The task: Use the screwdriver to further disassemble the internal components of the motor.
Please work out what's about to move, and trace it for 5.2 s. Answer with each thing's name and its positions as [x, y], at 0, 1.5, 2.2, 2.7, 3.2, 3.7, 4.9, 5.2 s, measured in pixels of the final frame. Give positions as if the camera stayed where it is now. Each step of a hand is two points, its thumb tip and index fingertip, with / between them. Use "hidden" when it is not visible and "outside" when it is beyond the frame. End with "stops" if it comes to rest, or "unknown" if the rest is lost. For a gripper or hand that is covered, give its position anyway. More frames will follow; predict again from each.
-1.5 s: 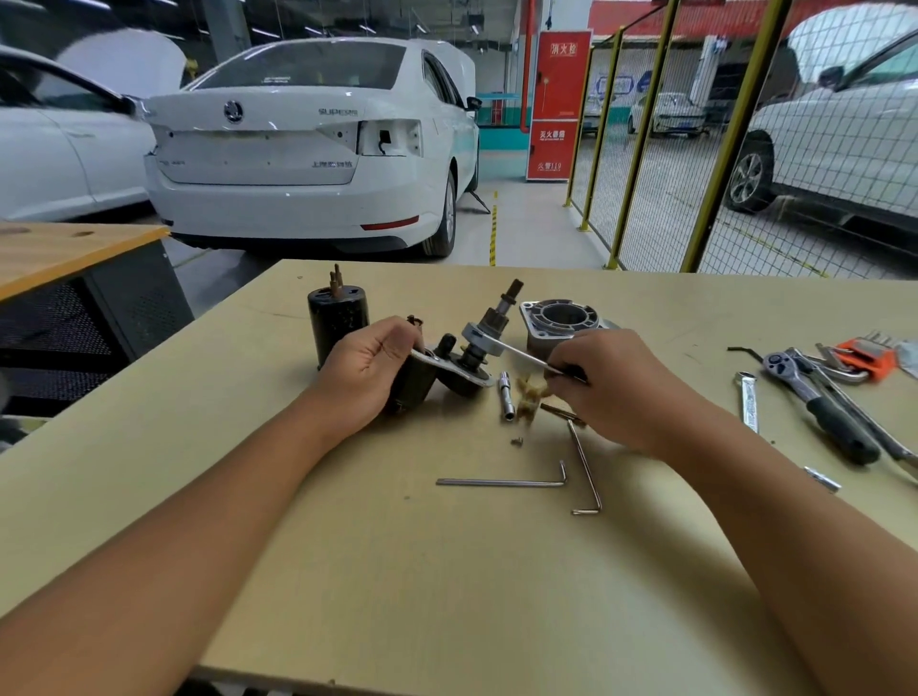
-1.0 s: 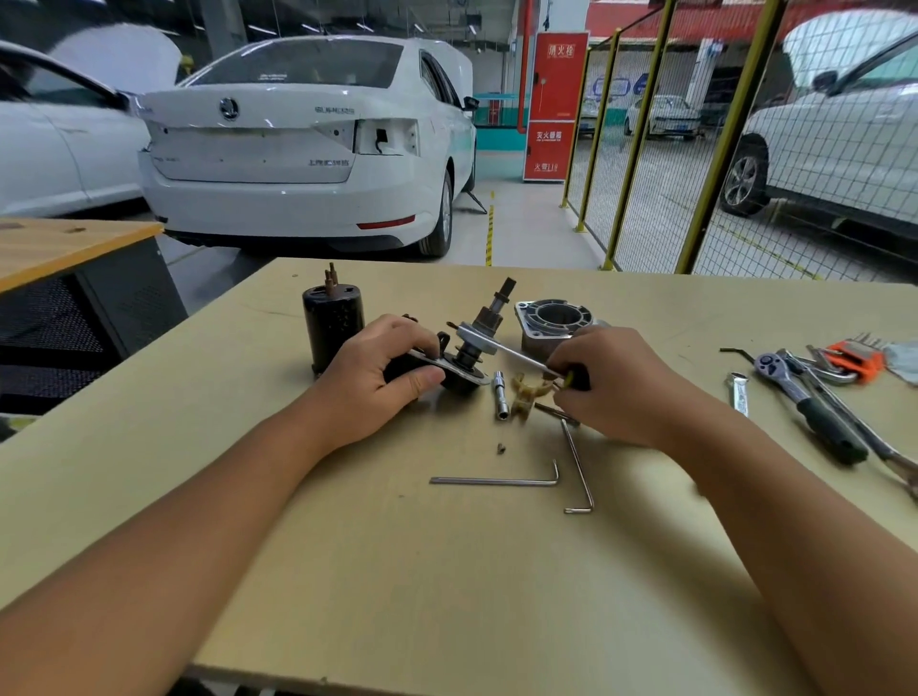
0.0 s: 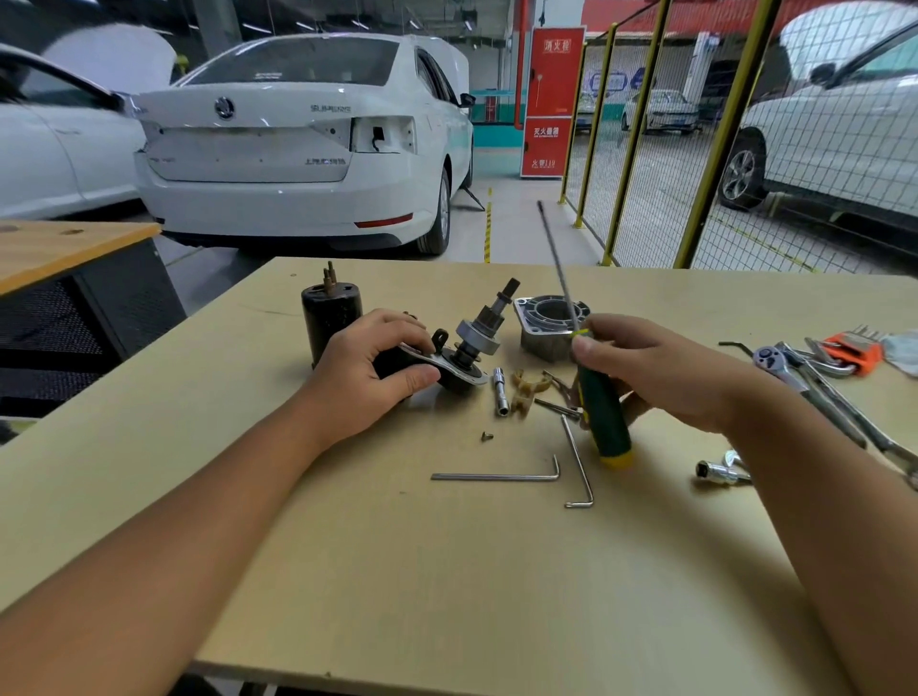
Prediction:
green and yellow screwdriver: [584, 344] [575, 329] [570, 331] [574, 330] [574, 329] [574, 326] [578, 337] [572, 344]
left hand: [430, 374]/[432, 351] [431, 381]/[429, 358] [431, 383]/[425, 360] [435, 380]/[429, 358] [435, 379]/[431, 355] [436, 385]/[430, 359] [438, 416]/[427, 391] [443, 413]/[435, 384]
right hand: [574, 348]/[560, 356] [635, 305]/[646, 293] [628, 304]/[645, 296] [630, 305]/[646, 299] [628, 303]/[644, 298] [634, 310]/[648, 283] [643, 278]/[640, 289] [629, 305]/[631, 303]

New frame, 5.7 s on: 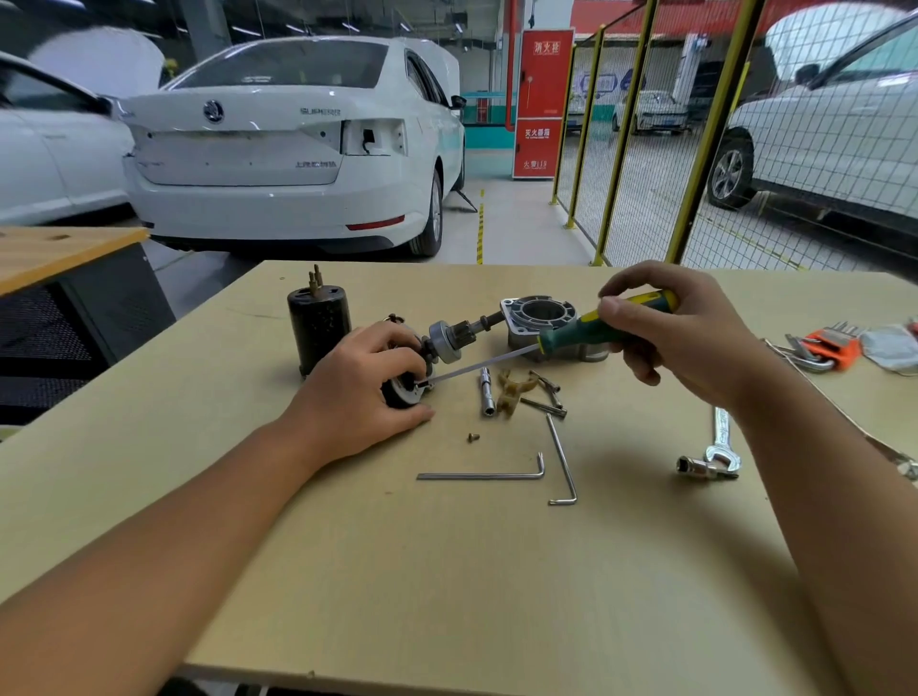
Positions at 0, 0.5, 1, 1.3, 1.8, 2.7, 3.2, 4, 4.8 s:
left hand: [430, 413]/[419, 380] [430, 410]/[402, 341] [427, 405]/[400, 323] [431, 406]/[412, 334] [437, 409]/[401, 315] [433, 412]/[428, 339] [435, 414]/[437, 348] [429, 408]/[430, 342] [420, 396]/[427, 337]
right hand: [608, 296]/[603, 294] [608, 293]/[603, 298] [605, 308]/[602, 297] [604, 327]/[597, 296] [607, 325]/[601, 301] [613, 299]/[608, 306] [618, 287]/[602, 307] [604, 305]/[601, 298] [609, 318]/[602, 304]

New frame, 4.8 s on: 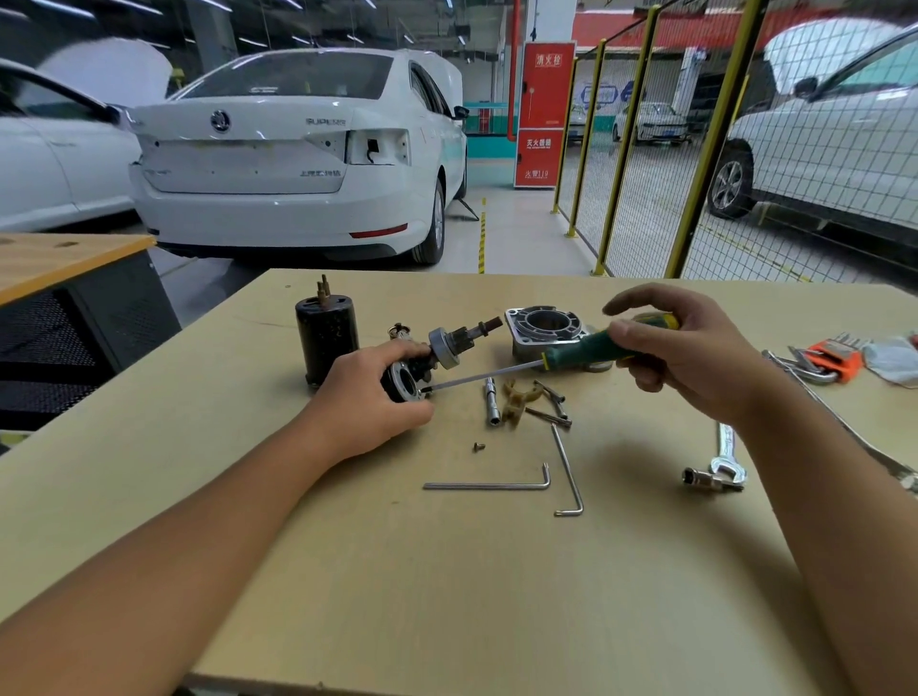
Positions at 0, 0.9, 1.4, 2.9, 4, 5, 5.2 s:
right hand: [615, 330]/[606, 316] [609, 359]/[602, 317] [610, 350]/[601, 313] [603, 363]/[592, 322] [606, 344]/[598, 304] [597, 321]/[594, 301] [602, 338]/[597, 310]

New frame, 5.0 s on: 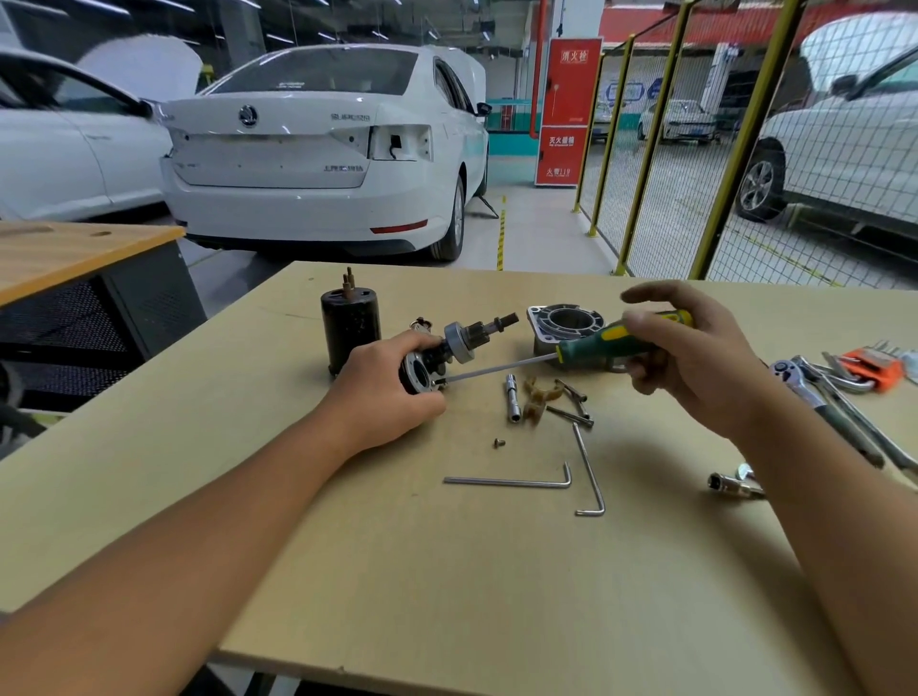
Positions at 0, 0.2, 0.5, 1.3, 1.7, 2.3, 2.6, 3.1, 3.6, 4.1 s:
green and yellow screwdriver: [568, 353] [569, 356] [570, 358] [564, 372] [565, 371] [561, 368] [561, 366] stops
right hand: [625, 321]/[622, 300] [629, 338]/[625, 310] [630, 320]/[622, 316] [621, 346]/[611, 340] [617, 363]/[609, 341] [618, 327]/[606, 344] [610, 349]/[606, 332] [624, 315]/[611, 340] [616, 341]/[610, 335] [616, 375]/[611, 313]

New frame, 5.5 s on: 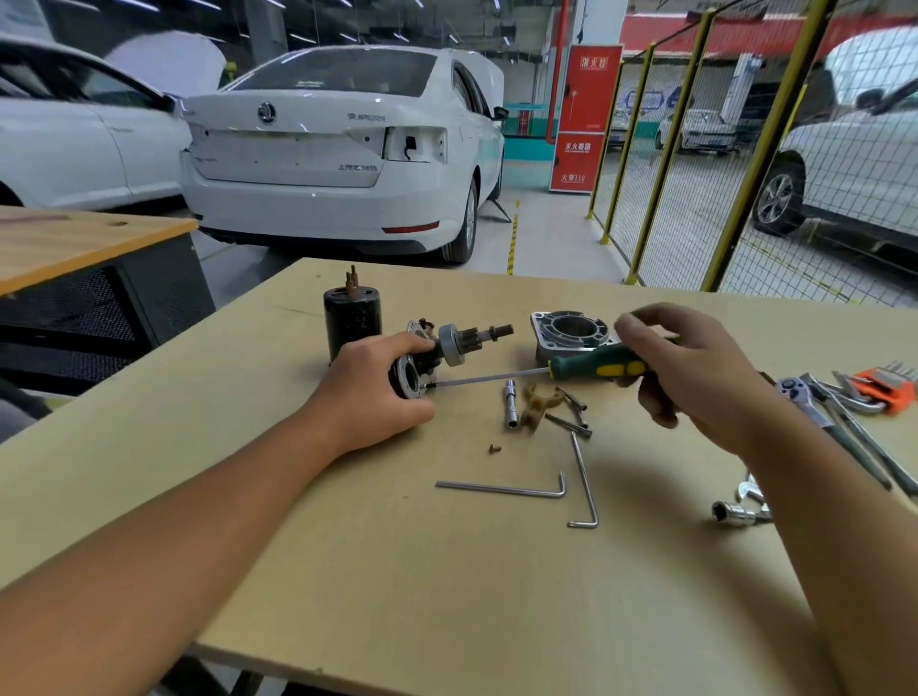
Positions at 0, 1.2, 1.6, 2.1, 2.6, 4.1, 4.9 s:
left hand: [424, 403]/[434, 345] [426, 406]/[427, 365] stops
right hand: [617, 319]/[613, 322] [608, 339]/[619, 316] [624, 314]/[626, 323] [621, 329]/[622, 322] [618, 355]/[618, 320] [633, 319]/[616, 331] [615, 344]/[612, 341]

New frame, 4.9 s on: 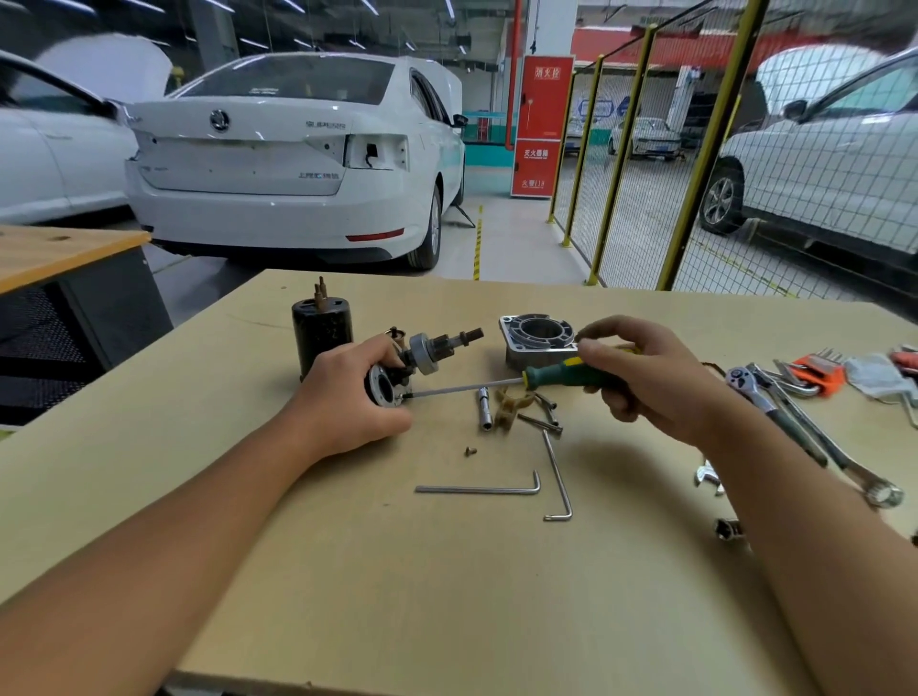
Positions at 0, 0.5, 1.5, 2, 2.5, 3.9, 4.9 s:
green and yellow screwdriver: [534, 377] [531, 366] [535, 372] [534, 369] [542, 361] [536, 367] [537, 371]
motor assembly with pinion shaft: [403, 366] [405, 367] [406, 366] [409, 363] [422, 360] [408, 359] [411, 362]
right hand: [580, 345]/[576, 342] [582, 356]/[583, 315] [583, 332]/[578, 339] [581, 337]/[581, 327] [596, 334]/[597, 323] [580, 351]/[584, 325] [592, 331]/[585, 332]

